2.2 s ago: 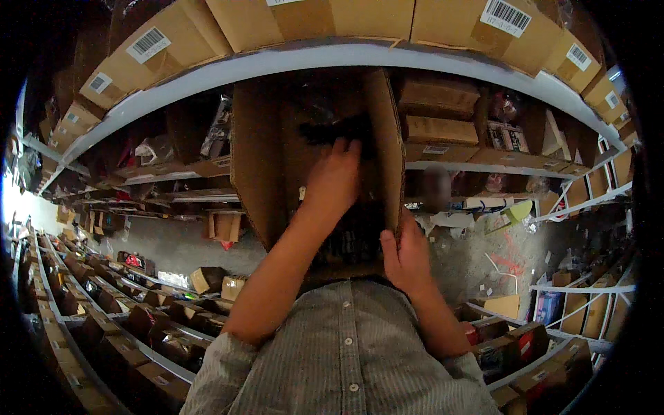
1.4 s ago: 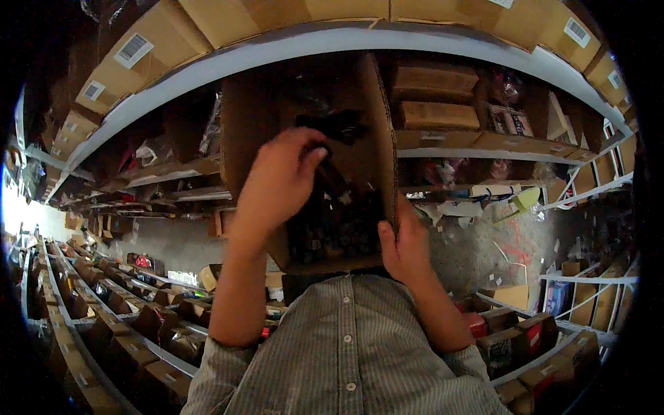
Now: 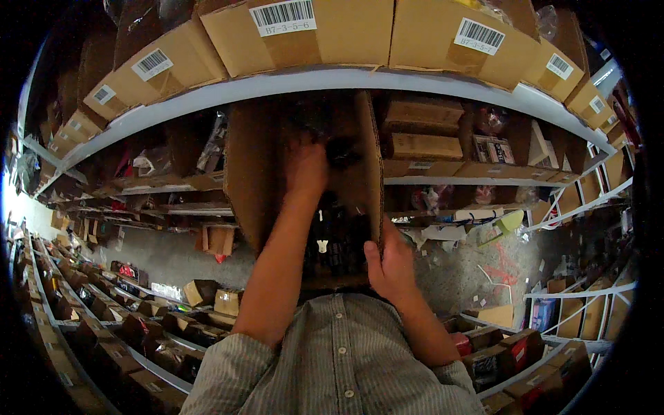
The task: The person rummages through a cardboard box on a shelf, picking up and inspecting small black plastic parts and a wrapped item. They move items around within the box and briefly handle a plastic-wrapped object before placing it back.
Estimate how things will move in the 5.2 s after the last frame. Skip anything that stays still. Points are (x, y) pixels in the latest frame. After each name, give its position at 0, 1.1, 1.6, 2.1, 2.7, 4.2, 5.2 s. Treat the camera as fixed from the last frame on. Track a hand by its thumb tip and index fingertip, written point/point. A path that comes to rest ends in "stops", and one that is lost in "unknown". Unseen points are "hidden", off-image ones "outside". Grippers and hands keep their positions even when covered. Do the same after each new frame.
small black plastic part: (313, 143) (342, 190) (351, 195) (347, 200) stops
small black plastic part: hidden (316, 151) (316, 151) (316, 150) (317, 143) (289, 219) hidden
small black plastic part: (341, 153) (341, 153) (341, 153) (341, 153) (341, 153) (341, 153) (320, 134)
left hand: (316, 154)/(318, 140) (337, 194)/(341, 188) (348, 199)/(355, 190) (320, 163)/(323, 147) (335, 160)/(331, 147) (286, 208)/(286, 206) (312, 154)/(312, 114)

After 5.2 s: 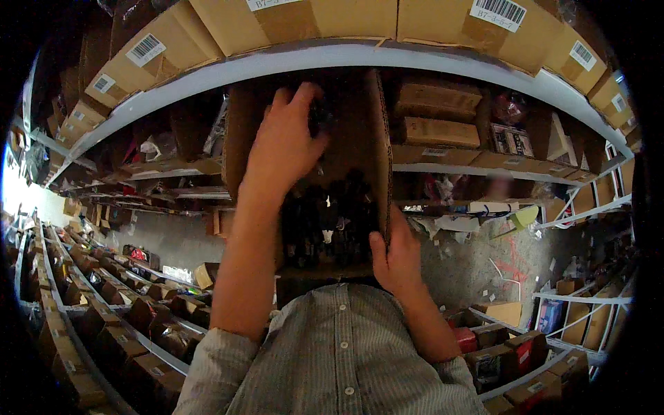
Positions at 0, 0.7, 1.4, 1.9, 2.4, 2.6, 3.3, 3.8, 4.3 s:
small black plastic part: (317, 116) (307, 198) hidden hidden hidden hidden hidden hidden hidden
clear plastic bag with gray item: (316, 104) (316, 104) (316, 104) (316, 104) (318, 101) (318, 98) (336, 192) (332, 207) (336, 121)
left hand: (317, 138)/(316, 97) (310, 190)/(310, 175) (283, 201)/(289, 167) (311, 289)/(298, 268) (327, 124)/(325, 106) (326, 114)/(327, 107) (329, 231)/(332, 224) (335, 273)/(338, 250) (300, 278)/(280, 252)
right hand: (370, 235)/(389, 201) (369, 235)/(389, 198) (372, 233)/(391, 196) (379, 223)/(393, 197) (372, 221)/(380, 197) (367, 226)/(384, 192) (370, 223)/(386, 192) (370, 223)/(386, 193) (379, 213)/(384, 193)

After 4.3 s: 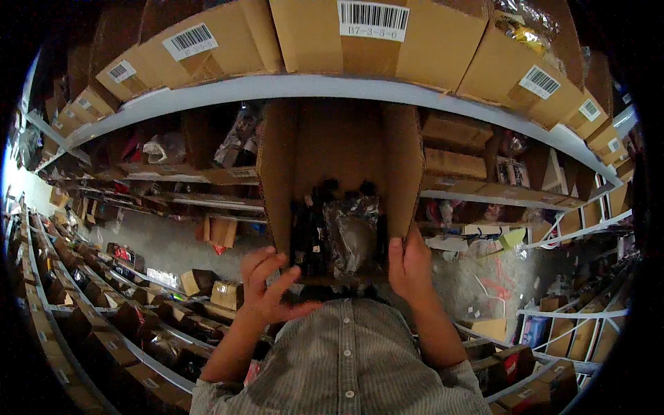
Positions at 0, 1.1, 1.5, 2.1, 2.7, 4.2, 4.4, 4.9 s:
cardboard box of black parts: (340, 192) (360, 140) (354, 135) (333, 141) (283, 139) stops
cardboard box of umbrellas: (226, 143) (226, 143) (226, 143) (226, 143) (229, 146) (197, 189) stops
round white fan with drawing: hidden hidden hidden hidden hidden (220, 131) (220, 130) (234, 135)
dark item in clear wrapper: hidden hidden hidden hidden hidden (193, 216) (193, 216) (227, 220)
left hand: (320, 296)/(306, 271) (308, 189)/(308, 187) (314, 177)/(310, 171) (320, 178)/(317, 167) (244, 185)/(242, 170) (215, 278)/(211, 261) (209, 257)/(203, 236) (231, 244)/(222, 222)
right hand: (397, 236)/(400, 217) (381, 203)/(384, 187) (385, 185)/(387, 177) (388, 179)/(390, 168) (407, 188)/(413, 178) (220, 150)/(210, 130) (219, 151)/(209, 133) (241, 205)/(222, 172)

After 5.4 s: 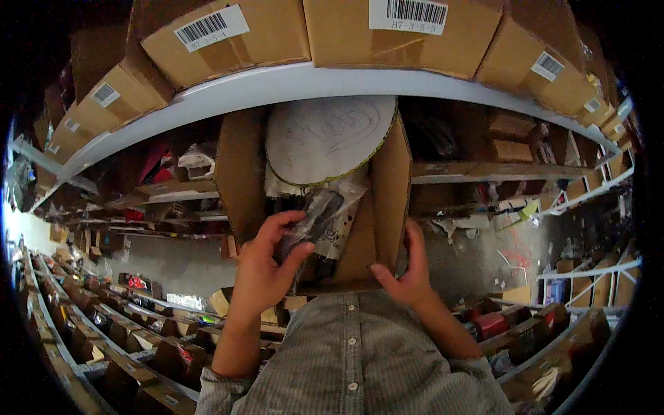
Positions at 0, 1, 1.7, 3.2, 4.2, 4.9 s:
dark item in clear wrapper: (316, 218) (437, 255) (424, 270) (421, 253) (399, 253) (397, 250)
white folded umbrella with black cartoon print: (340, 223) (340, 223) (363, 210) (367, 213) (369, 204) (369, 204)
white folded umbrella in clear sleeve: hidden hidden hidden (332, 196) (336, 196) (339, 217)
left hand: (309, 247)/(298, 215) (380, 297)/(372, 271) (373, 271)/(356, 245) (376, 289)/(362, 245) (342, 214)/(318, 197) (320, 240)/(303, 238)
right hand: (372, 270)/(401, 221) (407, 291)/(402, 267) (407, 294)/(389, 270) (400, 274)/(389, 254) (396, 271)/(412, 255) (398, 265)/(398, 251)

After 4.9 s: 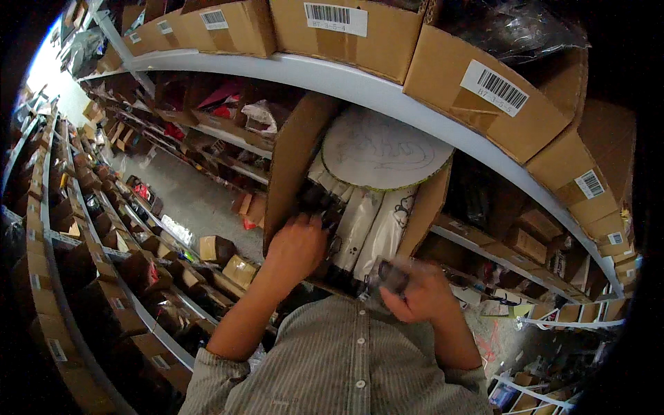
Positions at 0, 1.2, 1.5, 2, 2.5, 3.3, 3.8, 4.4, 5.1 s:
dark item in clear wrapper: (392, 277) (391, 277) (405, 283) (402, 274) (402, 268) (406, 260) (401, 251) (399, 240) (398, 237)
dark item in clear wrapper: hidden (333, 239) (355, 241) (394, 270) (394, 264) (399, 255) (395, 249) (393, 240) (392, 236)
white folded umbrella in clear sleeve: (315, 182) (315, 182) (315, 182) (315, 182) (317, 187) (330, 176) stops
left hand: (332, 236)/(318, 228) (326, 250)/(314, 240) (330, 273)/(327, 263) (322, 233)/(323, 209) (323, 216)/(322, 186) (337, 233)/(338, 216) (339, 203)/(345, 191) (337, 202)/(337, 195) (332, 202)/(330, 197)
right hand: (385, 292)/(391, 280) (379, 291)/(398, 288) (378, 298)/(380, 277) (379, 291)/(382, 276) (381, 282)/(387, 274) (384, 273)/(397, 275) (381, 271)/(396, 269) (378, 260)/(394, 257) (375, 260)/(394, 258)

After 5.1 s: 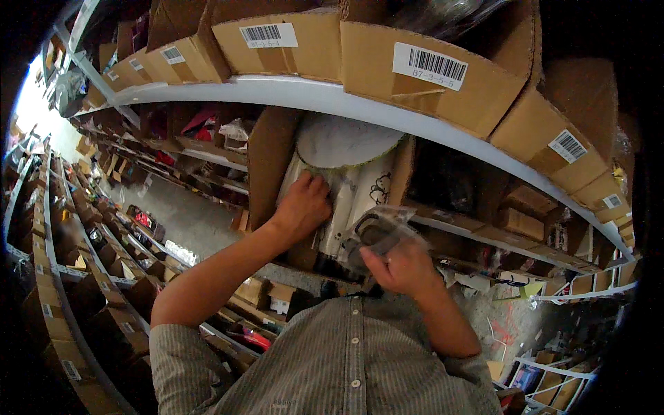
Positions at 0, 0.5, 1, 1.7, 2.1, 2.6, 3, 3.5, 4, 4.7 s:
round white fan with drawing: (348, 139) (348, 139) (348, 139) (348, 139) (348, 139) (333, 122) (331, 127) (321, 134) stops
dark item in clear wrapper: (379, 233) (376, 233) (370, 231) (379, 233) (385, 233) (384, 233) (379, 233) (376, 247) (378, 233) (377, 235)
left hand: (315, 207)/(313, 203) (317, 205)/(327, 185) (317, 195)/(320, 180) (301, 273)/(307, 244) (320, 209)/(328, 181) (333, 149)/(336, 124) (364, 120)/(363, 97) (376, 106)/(375, 85) (374, 105)/(373, 84) (370, 102)/(370, 82)
right hand: (357, 258)/(379, 254) (357, 256)/(376, 254) (356, 256)/(372, 254) (359, 255)/(378, 258) (368, 252)/(381, 255) (364, 253)/(375, 250) (360, 254)/(370, 248) (356, 260)/(367, 248) (361, 250)/(368, 240) (355, 252)/(356, 236)

